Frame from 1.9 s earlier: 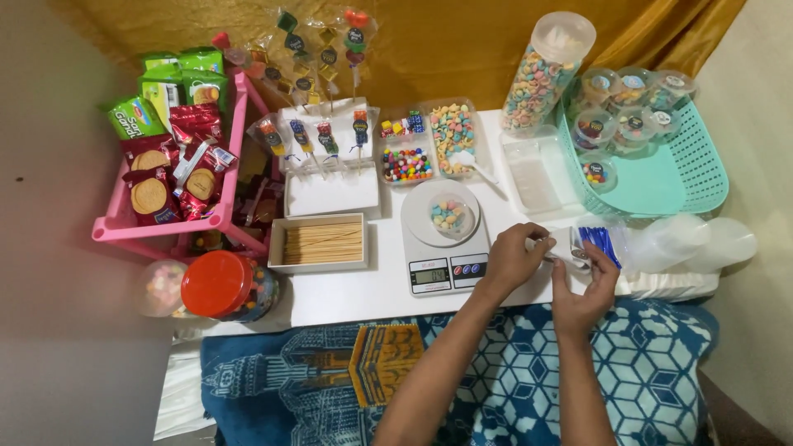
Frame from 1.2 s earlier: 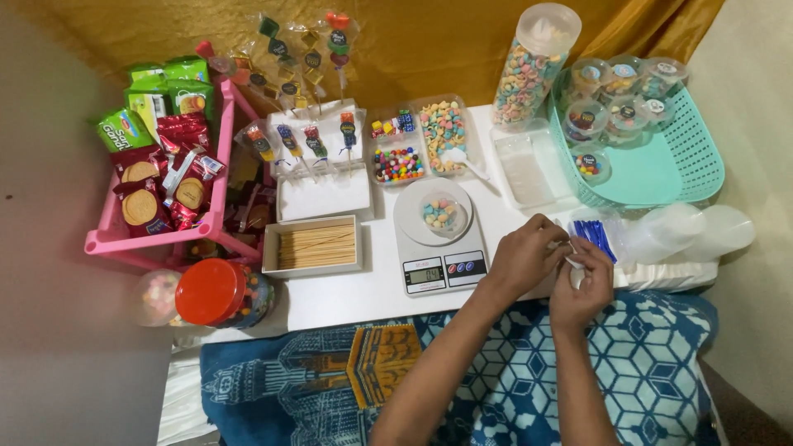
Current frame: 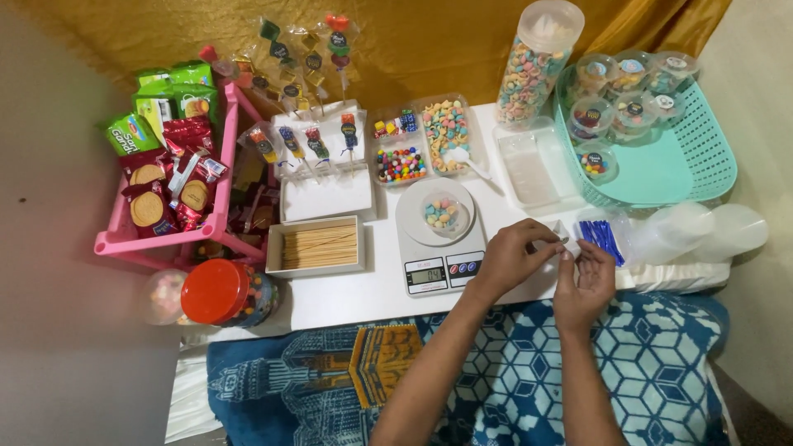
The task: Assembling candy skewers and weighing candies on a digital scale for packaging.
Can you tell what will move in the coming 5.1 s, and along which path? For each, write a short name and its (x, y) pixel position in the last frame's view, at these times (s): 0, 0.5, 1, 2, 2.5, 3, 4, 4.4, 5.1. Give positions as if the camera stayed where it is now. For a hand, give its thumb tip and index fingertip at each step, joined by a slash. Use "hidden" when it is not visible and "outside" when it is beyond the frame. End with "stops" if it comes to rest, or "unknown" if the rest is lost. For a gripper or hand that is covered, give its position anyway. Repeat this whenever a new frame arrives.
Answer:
round black label sticker: hidden hidden hidden (512, 229) (437, 264) (461, 287) (462, 245) (440, 243) (434, 242)
left hand: (560, 248)/(558, 241) (559, 245)/(558, 242) (550, 229)/(549, 229) (534, 215)/(538, 216) (454, 251)/(459, 249) (457, 285)/(459, 276) (392, 246)/(391, 246) (399, 251)/(397, 249) (431, 247)/(429, 242)
right hand: (566, 254)/(583, 243) (564, 253)/(583, 242) (564, 251)/(573, 242) (557, 249)/(575, 238) (560, 254)/(589, 233) (470, 289)/(462, 281) (470, 246)/(468, 234) (447, 242)/(436, 233) (438, 250)/(437, 233)

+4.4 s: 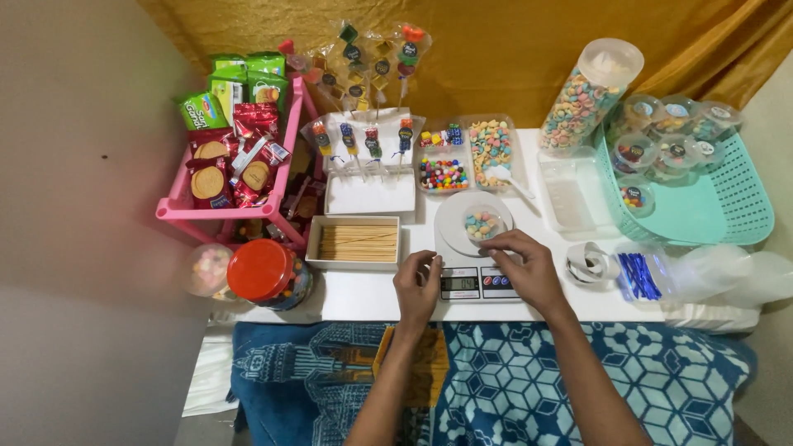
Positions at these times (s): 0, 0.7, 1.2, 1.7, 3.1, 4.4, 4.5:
round black label sticker: (483, 251) (477, 250) (493, 216) stops
left hand: (438, 255)/(436, 253) (473, 255)/(471, 249) (436, 247)/(438, 244) (430, 249)/(433, 248) stops
right hand: (490, 252)/(481, 242) (480, 258)/(482, 242) (502, 218)/(501, 212) (494, 217)/(491, 211) (489, 221)/(491, 217) (498, 215)/(509, 205) (498, 215)/(508, 208)

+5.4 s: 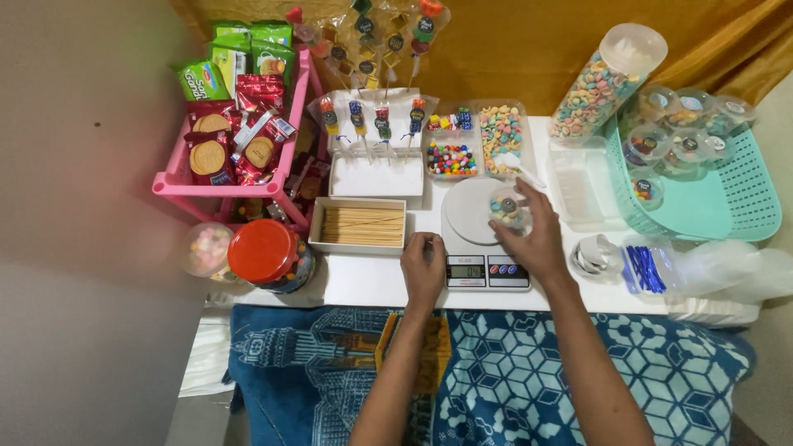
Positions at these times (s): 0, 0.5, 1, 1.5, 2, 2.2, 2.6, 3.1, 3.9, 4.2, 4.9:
round black label sticker: (508, 206) (692, 178) (716, 157) (712, 144) hidden hidden hidden (680, 192) (688, 191) stops
small clear lidded cup of pastel candies: (508, 211) (691, 183) (713, 162) (710, 149) (722, 143) (746, 152) (690, 200) (679, 197) (688, 198) stops
right hand: (491, 227)/(517, 181) (667, 187)/(713, 162) (695, 161)/(725, 152) (687, 144)/(711, 147) (705, 150)/(723, 140) (728, 156)/(745, 147) (683, 200)/(708, 201) (687, 203)/(683, 196) (605, 262)/(604, 258) (572, 268)/(585, 259) (587, 269)/(613, 259)

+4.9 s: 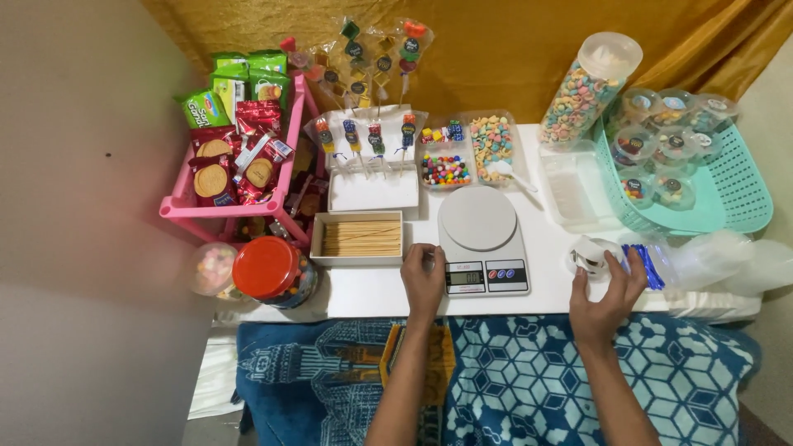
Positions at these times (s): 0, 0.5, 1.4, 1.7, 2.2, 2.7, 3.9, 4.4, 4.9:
right hand: (582, 267)/(606, 255) (581, 267)/(599, 256) (572, 269)/(597, 250) (570, 269)/(599, 250) (572, 270)/(606, 247) (584, 272)/(598, 259) (579, 271)/(588, 263) (578, 273)/(594, 261) (661, 277)/(661, 273)

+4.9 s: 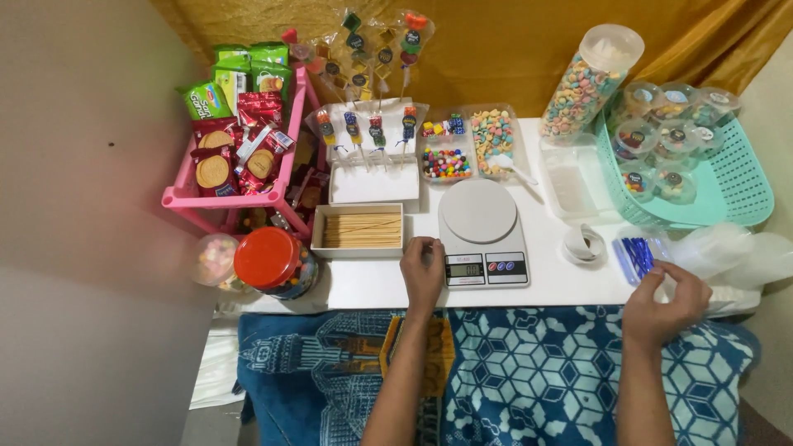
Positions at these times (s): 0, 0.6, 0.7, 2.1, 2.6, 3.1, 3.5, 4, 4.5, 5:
wooden skewer: hidden hidden hidden hidden hidden hidden hidden (402, 192) (538, 208) (541, 204)
left hand: (437, 242)/(439, 248) (438, 243)/(440, 248) (438, 242)/(440, 248) (438, 238)/(439, 247) (438, 237)/(442, 241) (445, 249)/(440, 251) (443, 242)/(439, 246) (449, 237)/(443, 245) (436, 243)/(425, 227) (448, 202)/(441, 195)
right hand: (663, 269)/(662, 265) (639, 262)/(635, 260) (635, 263)/(628, 264) (612, 198)/(605, 193) (471, 181)/(460, 172) (389, 233)/(384, 231) (385, 229)/(381, 232) (411, 211)/(408, 204) (539, 235)/(534, 232) (539, 226)/(538, 225)

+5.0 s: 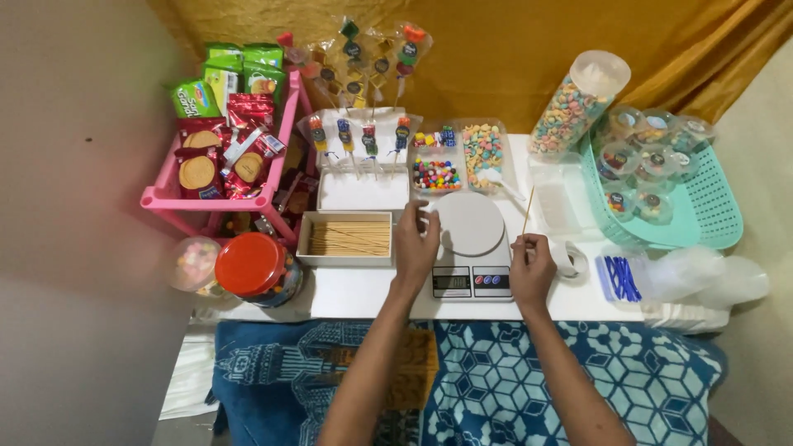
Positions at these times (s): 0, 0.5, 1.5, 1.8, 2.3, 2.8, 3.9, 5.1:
wooden skewer: (527, 218) (522, 216) (522, 215) (523, 214) (524, 218) (528, 228) (457, 279) (456, 289)
blue cube candy: hidden hidden (450, 131) (441, 173) (421, 265) (418, 260) (413, 240) (429, 243)
left hand: (436, 212)/(430, 204) (459, 153)/(454, 141) (469, 159)/(456, 143) (469, 145)/(463, 135) (428, 267)/(419, 259) (416, 265)/(414, 255) (410, 238)/(424, 231) (425, 242)/(423, 246)
right hand: (524, 240)/(522, 238) (521, 240)/(518, 240) (519, 235)/(517, 239) (521, 237)/(517, 238) (521, 239)/(521, 240) (527, 256)/(524, 251) (469, 296)/(469, 305) (459, 304)/(461, 310)

